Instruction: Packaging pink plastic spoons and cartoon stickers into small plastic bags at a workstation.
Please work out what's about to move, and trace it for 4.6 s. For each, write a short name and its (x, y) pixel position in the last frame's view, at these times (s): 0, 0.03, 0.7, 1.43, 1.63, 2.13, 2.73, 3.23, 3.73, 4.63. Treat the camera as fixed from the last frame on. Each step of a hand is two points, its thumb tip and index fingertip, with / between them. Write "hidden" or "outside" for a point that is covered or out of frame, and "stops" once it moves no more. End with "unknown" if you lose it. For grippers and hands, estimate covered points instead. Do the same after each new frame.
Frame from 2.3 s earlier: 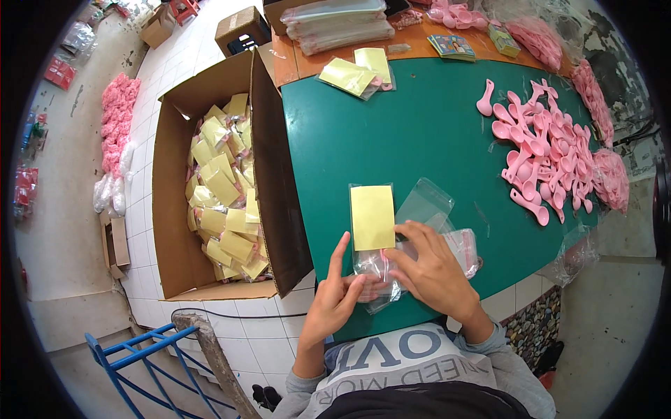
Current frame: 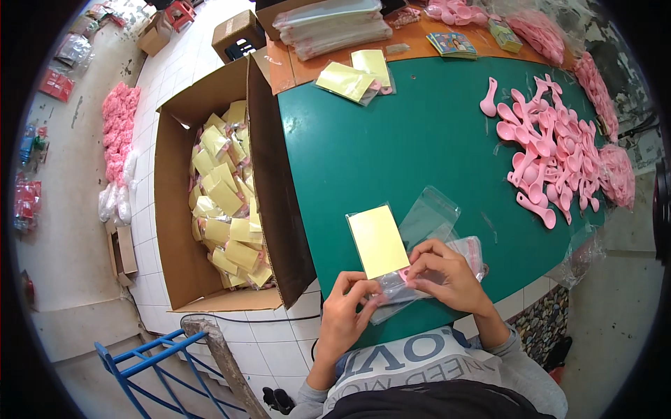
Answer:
clear packet with yellow-backed card and pink spoon: (381, 249) (380, 249) (378, 249) (386, 130) stops
small clear plastic bag: (425, 222) (425, 222) (425, 222) (433, 224) (430, 235) (400, 282) (404, 282) (415, 279) (408, 275) (395, 220)
pink plastic spoon: (537, 209) (537, 209) (537, 209) (527, 203) (528, 202) (472, 221) (469, 225) (449, 249) (395, 276) (372, 246)
left hand: (378, 294)/(373, 284) (377, 294)/(372, 284) (372, 287)/(364, 273) (425, 221)/(421, 196) (419, 228)/(422, 212) (419, 256)/(417, 255) (421, 252)/(424, 251) (427, 253)/(430, 242) (412, 235)/(428, 240) (389, 199)/(407, 198)
right hand: (413, 281)/(410, 272) (411, 282)/(409, 273) (406, 266)/(403, 252) (532, 213)/(536, 197) (526, 207)/(527, 196) (491, 208)/(477, 208) (496, 214)/(487, 207) (467, 229)/(465, 207) (435, 293)/(429, 252) (473, 98)/(473, 90)

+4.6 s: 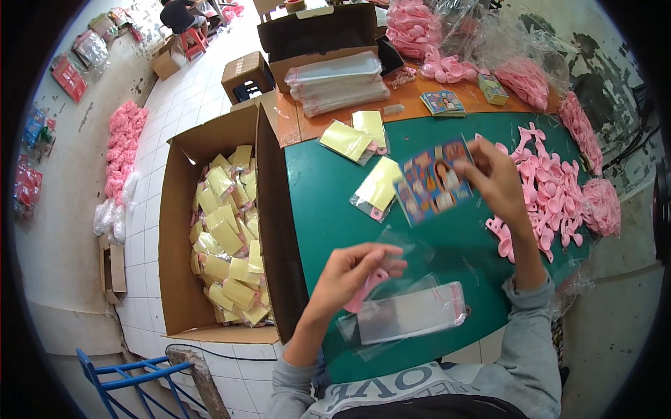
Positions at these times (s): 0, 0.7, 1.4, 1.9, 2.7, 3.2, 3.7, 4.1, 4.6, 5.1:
small clear plastic bag: (386, 268) (392, 281) (412, 308) (406, 319) (388, 287) (389, 289) (393, 282) (396, 290) (393, 298) (394, 293)
pink plastic spoon: (366, 290) (378, 292) (407, 316) (397, 327) (392, 307) (396, 309) (398, 307) (406, 311) (408, 316) (412, 314)
cartoon sticker card with yellow back: (435, 180) (448, 246) (422, 298) (404, 315) (389, 274) (389, 276) (394, 270) (396, 278) (392, 288) (392, 286)
left hand: (381, 250)/(396, 249) (400, 252)/(409, 257) (418, 300)/(413, 252) (376, 323)/(363, 273) (371, 328)/(369, 295) (374, 328)/(374, 293) (379, 318)/(385, 291) (378, 330)/(386, 308) (372, 332)/(375, 327) (384, 329)/(381, 325)
right hand: (457, 160)/(458, 152) (467, 239)/(464, 233) (425, 302)/(429, 289) (430, 317)/(432, 310) (396, 333)/(395, 319) (384, 344)/(387, 335) (522, 195)/(520, 204) (408, 316)/(403, 304) (416, 326)/(415, 318) (417, 312)/(418, 310)

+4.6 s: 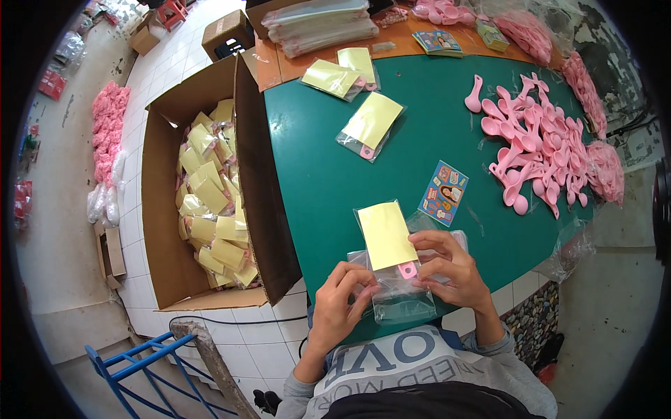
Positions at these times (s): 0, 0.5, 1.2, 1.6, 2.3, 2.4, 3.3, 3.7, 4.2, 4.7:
small clear plastic bag: (389, 247) (389, 242) (388, 237) (350, 58) stops
pink plastic spoon: (407, 268) (411, 267) (410, 264) (370, 67) stops
cartoon sticker card with yellow back: (387, 235) (387, 234) (387, 230) (346, 56) stops
small clear plastic bag: hidden hidden hidden (406, 238) (386, 250) (387, 251) (383, 254) (384, 254) (384, 254) (394, 252)
pink plastic spoon: hidden hidden hidden hidden hidden hidden (438, 206) (431, 209) (432, 209) (426, 222)
left hand: (368, 287)/(370, 282) (380, 284)/(377, 279) (376, 276)/(368, 253) (404, 208)/(392, 186) (398, 226)/(390, 220) (397, 226)/(392, 222) (401, 232)/(395, 212) (399, 228)/(397, 206) (399, 229)/(398, 205) (405, 224)/(415, 205)
right hand: (416, 280)/(415, 271) (417, 264)/(418, 261) (416, 253)/(413, 233) (509, 178)/(501, 158) (513, 164)/(511, 150) (512, 166)/(509, 151) (456, 192)/(469, 166) (448, 195)/(455, 168) (454, 190)/(452, 169) (437, 206)/(454, 173)

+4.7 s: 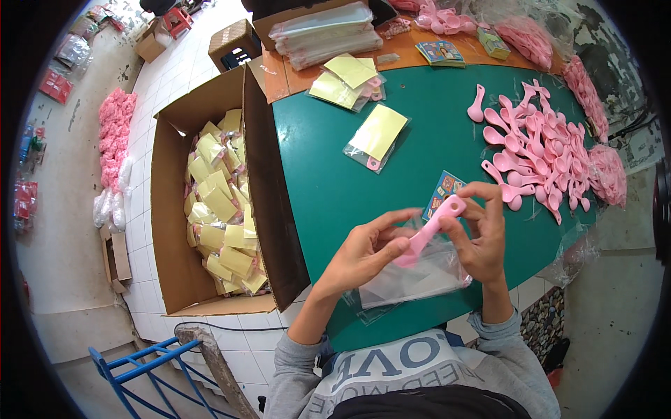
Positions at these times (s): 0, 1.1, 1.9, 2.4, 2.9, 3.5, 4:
clear packet with yellow-backed card and pink spoon: (376, 136) (376, 136) (376, 136) (376, 136) (376, 136) (381, 132) (360, 83)
cartoon sticker card with yellow back: (445, 193) (446, 203) (426, 146) (432, 151) (440, 201) (433, 173) (457, 135)
small clear plastic bag: (398, 260) (402, 252) (397, 218) (392, 215) (409, 225) (440, 177) (462, 143)
pink plastic spoon: (429, 230) (386, 270) (378, 241) (377, 235) (384, 233) (427, 189) (447, 157)
left hand: (409, 233)/(419, 215) (396, 228)/(415, 227) (382, 190)/(402, 192) (375, 180)/(396, 190) (396, 199)/(403, 193) (382, 131)/(361, 104) (370, 94)/(345, 56)
right hand: (440, 215)/(456, 184) (452, 199)/(457, 173) (461, 136)/(451, 109) (467, 137)/(458, 111) (456, 178)/(460, 166) (461, 158)/(458, 147) (485, 134)/(479, 117)

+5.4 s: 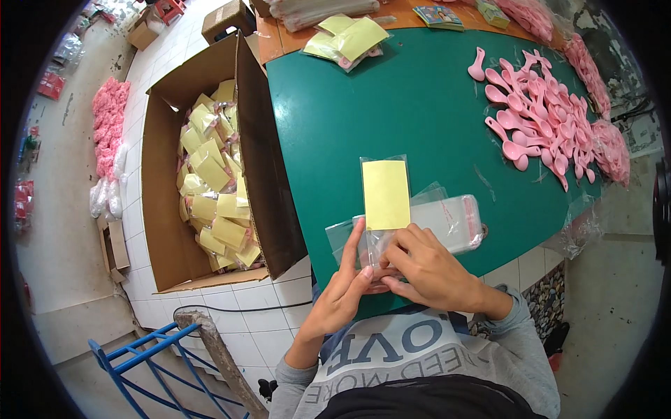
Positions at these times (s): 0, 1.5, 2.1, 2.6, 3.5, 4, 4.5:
cartoon sticker card with yellow back: (386, 194) (383, 205) (387, 208) (391, 219) (397, 37) stops
small clear plastic bag: (385, 209) (383, 220) (392, 228) (392, 226) (397, 41) stops
pink plastic spoon: hidden (398, 247) (416, 240) (417, 256) (404, 53) stops
small clear plastic bag: (425, 199) (425, 199) (425, 199) (425, 199) (425, 199) (399, 202) (400, 159)
pink plastic spoon: hidden hidden hidden hidden hidden (499, 77) (434, 120)
left hand: (366, 261)/(353, 219) (376, 264)/(400, 247) (371, 271)/(377, 249) (386, 263)/(384, 259) (404, 105)/(381, 65) (418, 179)/(415, 162) (403, 119)/(402, 118)
right hand: (389, 280)/(390, 262) (421, 264)/(418, 247) (426, 255)/(430, 244) (424, 248)/(426, 246) (476, 85)/(468, 66) (501, 83)/(502, 69) (445, 102)/(426, 83)

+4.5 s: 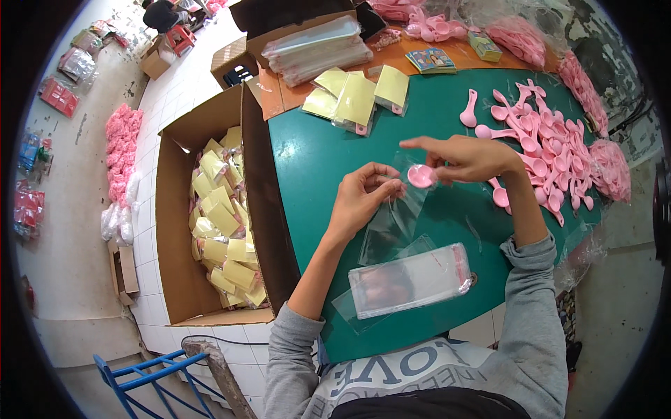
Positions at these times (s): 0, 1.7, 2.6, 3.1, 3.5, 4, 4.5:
small clear plastic bag: (393, 215) (393, 205) (301, 268) (375, 218) (372, 229) (395, 236) (378, 220)
pink plastic spoon: (425, 175) (398, 193) (336, 273) (371, 239) (376, 240) (393, 251) (376, 234)
cartoon sticker card with yellow back: hidden hidden (430, 62) (413, 143) (429, 192) (403, 220) (365, 213)
left hand: (395, 176)/(395, 173) (377, 162)/(393, 168) (281, 245)/(320, 250) (353, 201)/(377, 204) (370, 204)/(387, 207) (398, 218)/(401, 183) (350, 233)/(316, 169)
right hand: (435, 156)/(417, 138) (411, 151)/(404, 145) (440, 55)/(451, 55) (449, 117)/(439, 112) (470, 167)/(454, 159) (430, 214)/(433, 202) (401, 213)/(417, 195)

